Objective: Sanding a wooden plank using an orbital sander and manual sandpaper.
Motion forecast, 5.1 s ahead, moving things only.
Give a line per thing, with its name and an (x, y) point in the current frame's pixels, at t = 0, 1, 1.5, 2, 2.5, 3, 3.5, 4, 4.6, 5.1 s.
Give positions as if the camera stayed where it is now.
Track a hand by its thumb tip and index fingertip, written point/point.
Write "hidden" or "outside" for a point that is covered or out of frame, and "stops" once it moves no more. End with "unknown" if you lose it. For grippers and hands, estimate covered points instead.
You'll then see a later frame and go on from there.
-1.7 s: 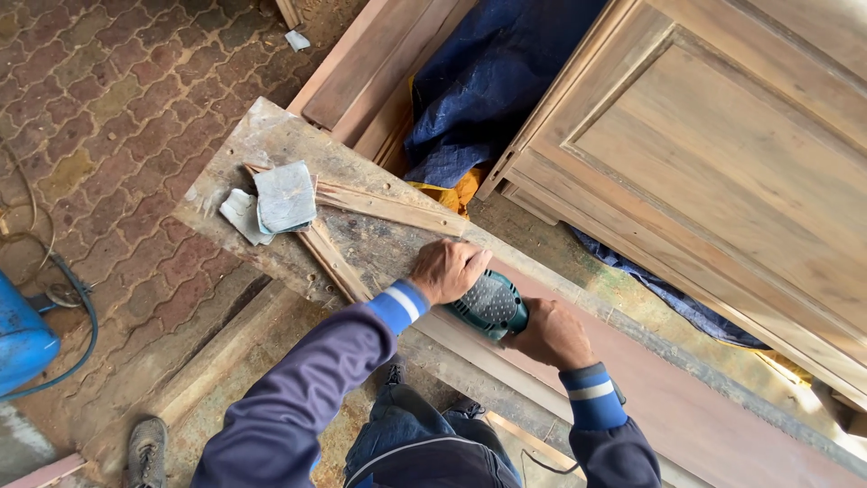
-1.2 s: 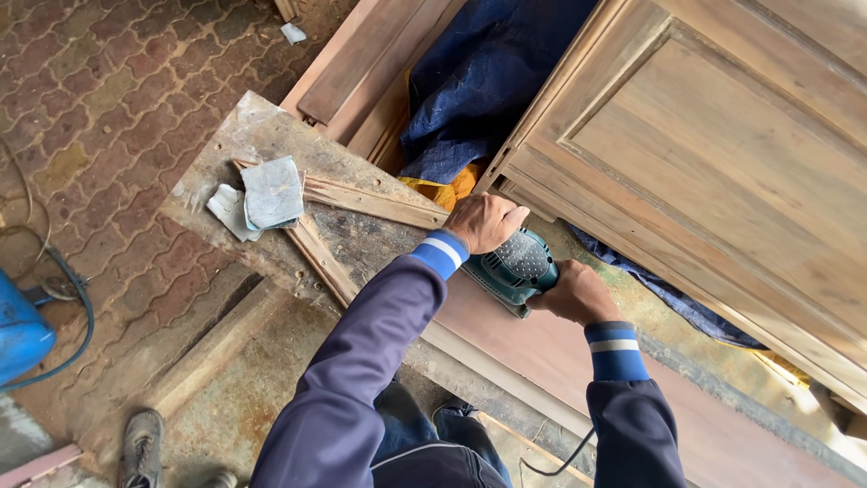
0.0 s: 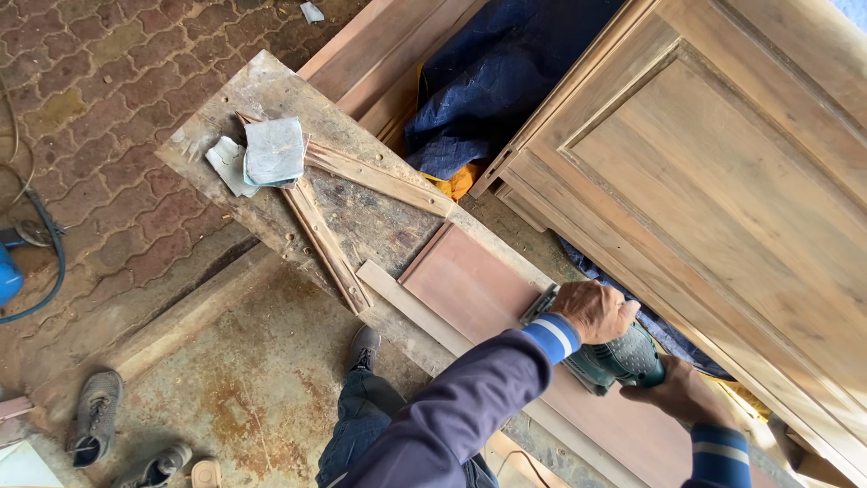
dark teal orbital sander: (610, 352) (492, 240) (590, 336) (588, 364) (488, 271) (544, 351) (501, 343) (518, 368) (636, 470) (580, 422)
left hand: (635, 300)/(612, 315) (497, 180)/(478, 204) (607, 277)/(586, 296) (597, 311)/(571, 332) (496, 214)/(480, 229) (553, 296)/(530, 317) (503, 300)/(495, 307) (523, 319)/(508, 327) (662, 429)/(626, 435) (592, 378)/(572, 388)
right hand: (622, 391)/(632, 377) (507, 274)/(520, 255) (600, 376)/(614, 358) (591, 402)/(609, 391) (502, 310)/(518, 291) (551, 387)/(565, 374) (519, 378)/(528, 352) (548, 406)/(543, 382) outside/(644, 480) (575, 453)/(598, 434)

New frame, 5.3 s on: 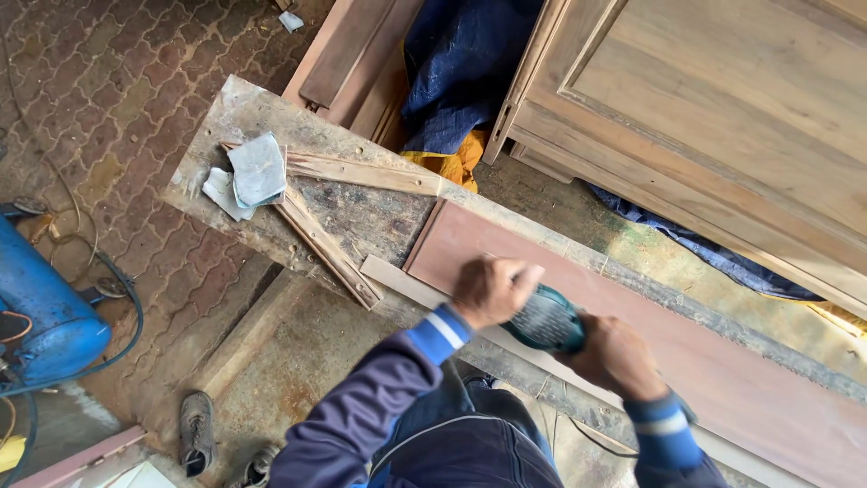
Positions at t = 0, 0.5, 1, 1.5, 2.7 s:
dark teal orbital sander: (542, 319) (477, 310) (697, 382) outside outside
left hand: (536, 265)/(516, 289) (466, 259)/(462, 268) (629, 350)/(622, 318) (668, 409)/(678, 362) outside
right hand: (554, 351)/(569, 327) (512, 337)/(510, 325) (728, 441)/(734, 417) outside outside

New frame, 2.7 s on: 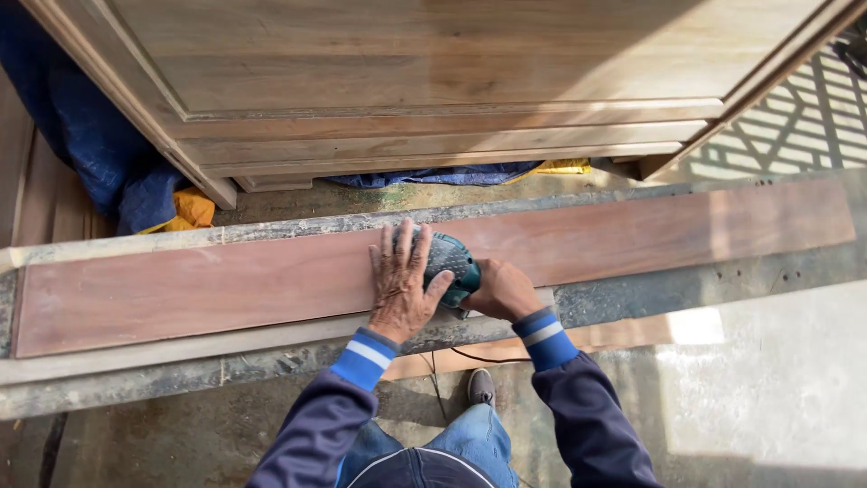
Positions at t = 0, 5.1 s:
left hand: (452, 275)/(427, 225) outside

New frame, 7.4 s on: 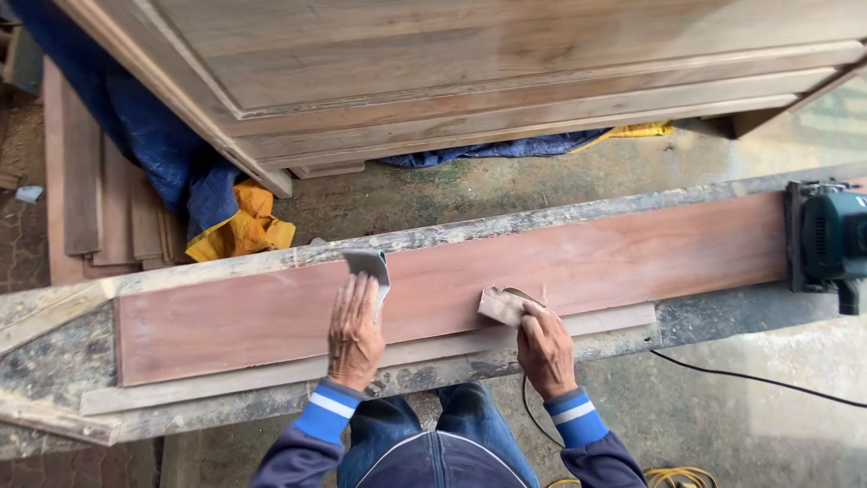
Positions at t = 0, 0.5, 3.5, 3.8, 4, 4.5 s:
light blue sandpaper sheet: (368, 275) (339, 318) hidden (301, 336) (313, 330) (408, 301)
folded brownish sandpaper piece: (505, 306) (422, 330) (622, 250) (480, 309) (649, 249) (698, 242)
left hand: (379, 310)/(376, 281) (341, 351)/(344, 311) unknown
right hand: (513, 328)/(515, 323) (440, 363)/(433, 327) (613, 263)/(617, 247) (511, 315)/(509, 290) (627, 261)/(636, 248) (665, 257)/(676, 240)

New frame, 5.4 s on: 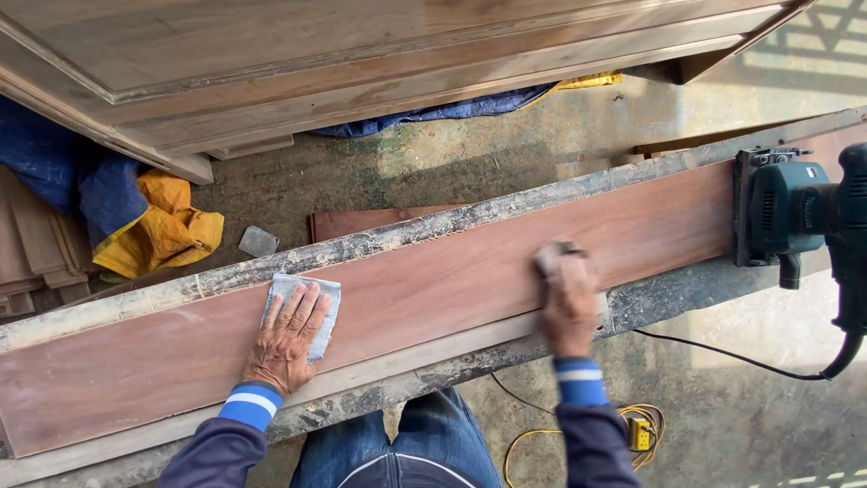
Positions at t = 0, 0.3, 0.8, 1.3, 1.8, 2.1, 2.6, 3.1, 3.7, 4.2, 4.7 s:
light blue sandpaper sheet: (302, 314) (304, 315) (304, 316) (300, 312) (296, 311) (296, 309) (291, 288) (153, 329) (214, 322) (211, 326) (201, 323)
folded brownish sandpaper piece: (558, 262) (422, 338) (499, 296) (529, 261) (565, 233) (390, 294) (356, 269) (440, 221) (380, 264) (423, 278) (458, 283)
left hand: (319, 345)/(324, 298) (321, 346)/(328, 299) (324, 342)/(328, 297) (320, 341)/(324, 295) (320, 337)/(321, 292) (313, 346)/(323, 290) (302, 324)/(314, 273) (175, 359)/(172, 314) (235, 352)/(236, 309) (233, 355)/(234, 312) (225, 352)/(227, 310)
right hand: (553, 275)/(558, 259) (451, 347)/(442, 320) (504, 311)/(501, 290) (527, 278)/(529, 257) (557, 250)/(569, 232) (386, 320)/(386, 288) (376, 294)/(368, 264) (433, 235)/(439, 212) (382, 284)/(384, 261) (407, 291)/(419, 282) (448, 298)/(454, 285)

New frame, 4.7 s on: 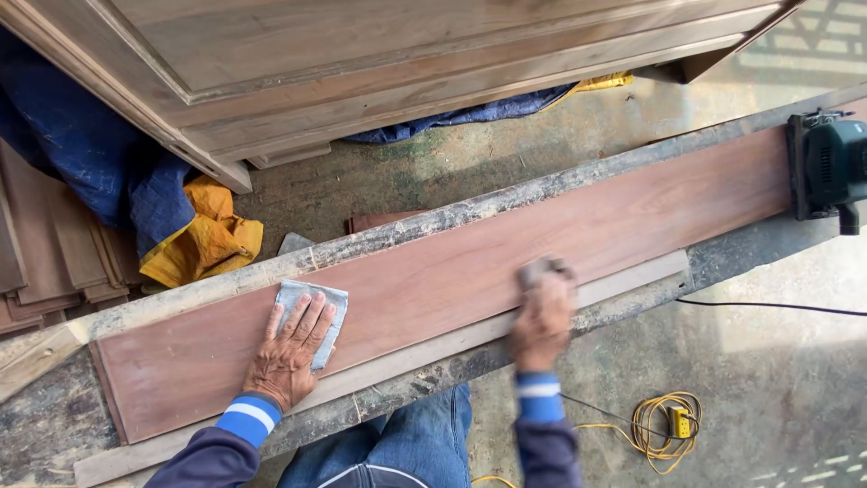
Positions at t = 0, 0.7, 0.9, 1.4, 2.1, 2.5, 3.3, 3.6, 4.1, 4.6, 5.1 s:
light blue sandpaper sheet: (309, 323) (311, 323) (334, 331) (507, 302) (464, 316) (435, 317) (419, 299) (427, 299) (433, 301) stops
folded brownish sandpaper piece: (543, 275) (417, 337) (560, 268) (625, 229) (549, 291) (604, 263) (566, 220) (528, 219) (582, 193) (617, 201) (620, 230)
left hand: (330, 350)/(332, 310) (333, 350)/(334, 308) (339, 356)/(360, 321) (486, 328)/(532, 302) (448, 346)/(486, 314) (435, 347)/(455, 313) (417, 331)/(433, 293) (431, 334)/(444, 292) (434, 333)/(453, 295) stops
right hand: (534, 291)/(538, 278) (426, 351)/(432, 324) (556, 286)/(565, 267) (616, 246)/(627, 228) (543, 313)/(552, 288) (594, 279)/(607, 259) (561, 240)/(572, 217) (524, 238)/(532, 214) (575, 206)/(582, 191) (606, 218)/(619, 201) (612, 243)/(624, 227)

